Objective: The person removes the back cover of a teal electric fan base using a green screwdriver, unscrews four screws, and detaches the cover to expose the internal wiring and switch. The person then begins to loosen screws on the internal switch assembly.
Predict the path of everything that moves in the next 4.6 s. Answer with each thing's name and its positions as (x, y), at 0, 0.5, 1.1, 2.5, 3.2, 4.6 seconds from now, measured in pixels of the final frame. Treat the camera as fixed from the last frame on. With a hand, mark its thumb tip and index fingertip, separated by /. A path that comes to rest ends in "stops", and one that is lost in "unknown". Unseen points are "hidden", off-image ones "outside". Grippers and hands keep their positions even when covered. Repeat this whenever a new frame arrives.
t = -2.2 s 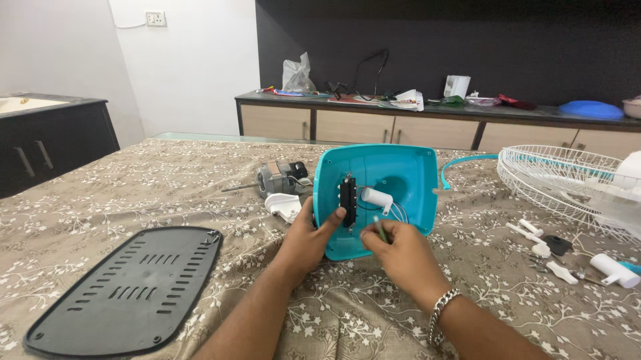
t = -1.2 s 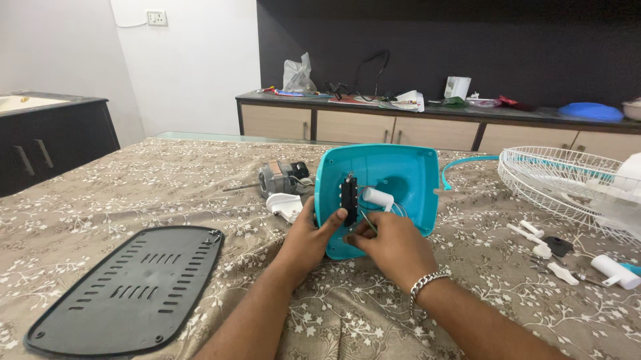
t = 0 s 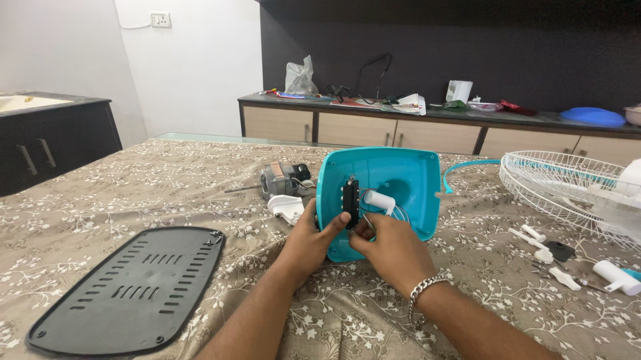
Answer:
green screwdriver: (370, 225) (367, 228) (368, 230) (386, 227) (381, 220) (373, 227)
small metal screw: hidden hidden hidden (348, 218) (178, 296) hidden
left hand: (348, 213)/(339, 204) (348, 214)/(340, 203) (348, 213)/(336, 203) (346, 209)/(348, 213) (184, 285)/(173, 296) (345, 199)/(341, 178)
right hand: (352, 236)/(362, 237) (352, 242)/(360, 236) (352, 241)/(364, 241) (371, 230)/(372, 230) (380, 228)/(369, 227) (371, 211)/(358, 215)

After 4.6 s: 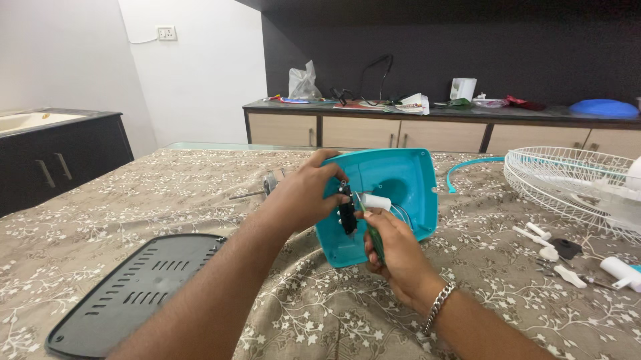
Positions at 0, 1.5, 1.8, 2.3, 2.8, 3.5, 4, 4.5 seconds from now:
green screwdriver: (372, 231) (358, 199) (363, 201) (363, 197) (365, 198) (367, 198) (368, 195) (362, 194)
left hand: (344, 204)/(339, 183) (339, 196)/(338, 189) (345, 199)/(350, 180) (335, 199)/(344, 180) (340, 194)/(341, 183) (346, 213)/(347, 168) stops
right hand: (370, 215)/(357, 219) (350, 198)/(358, 204) (365, 192)/(347, 204) (362, 205)/(368, 213) (346, 181)/(374, 219) (365, 197)/(367, 212) (365, 198)/(372, 207) (361, 201)/(363, 192)

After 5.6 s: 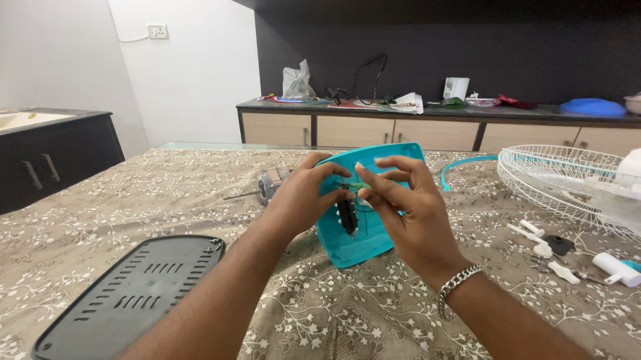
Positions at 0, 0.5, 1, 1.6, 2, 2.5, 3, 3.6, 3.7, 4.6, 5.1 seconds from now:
green screwdriver: (359, 186) (362, 188) (367, 188) (363, 186) (363, 185) (358, 189) (353, 189) (359, 193) (361, 191) (364, 190) (375, 194)
left hand: (351, 196)/(346, 175) (349, 196)/(344, 178) (349, 196)/(342, 183) (346, 196)/(342, 184) (344, 197)/(340, 185) (345, 196)/(341, 185) (343, 196)/(340, 185) (342, 196)/(340, 185) (342, 197)/(340, 186) (344, 195)/(343, 185) (346, 195)/(345, 188)
right hand: (369, 196)/(358, 169) (375, 202)/(365, 181) (367, 198)/(371, 180) (372, 196)/(367, 172) (368, 196)/(366, 174) (367, 200)/(363, 181) (362, 206)/(355, 188) (360, 205)/(355, 187) (363, 204)/(359, 182) (366, 203)/(363, 178) (371, 202)/(368, 180)

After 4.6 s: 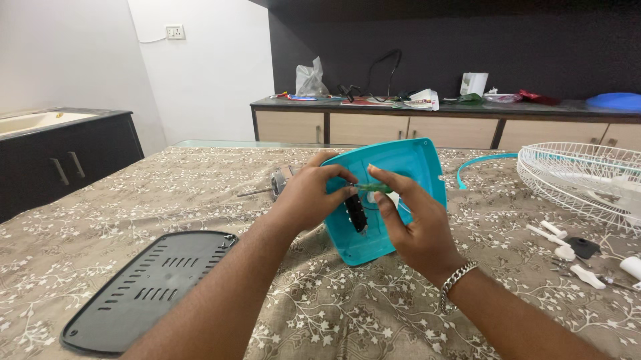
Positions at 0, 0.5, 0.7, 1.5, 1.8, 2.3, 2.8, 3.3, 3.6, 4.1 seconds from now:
green screwdriver: (375, 187) (386, 192) (385, 203) (379, 219) (381, 217) (415, 202) (466, 182) (427, 220) (415, 248) (410, 246)
small metal screw: (355, 185) (359, 188) (346, 167) (199, 298) (201, 297) hidden hidden hidden hidden hidden
left hand: (355, 193)/(353, 183) (357, 193)/(355, 186) (342, 173)/(340, 165) (197, 295)/(201, 289) (198, 282)/(206, 267) (301, 194)/(299, 186) (391, 218)/(407, 180) (382, 225)/(395, 194) (376, 229)/(388, 195) (381, 227)/(389, 194)
right hand: (377, 200)/(373, 175) (382, 200)/(379, 178) (379, 211)/(374, 184) (373, 228)/(367, 201) (374, 225)/(372, 195) (424, 182)/(422, 174) (481, 184)/(471, 197) (441, 226)/(415, 216) (410, 228)/(399, 241) (404, 233)/(385, 240)

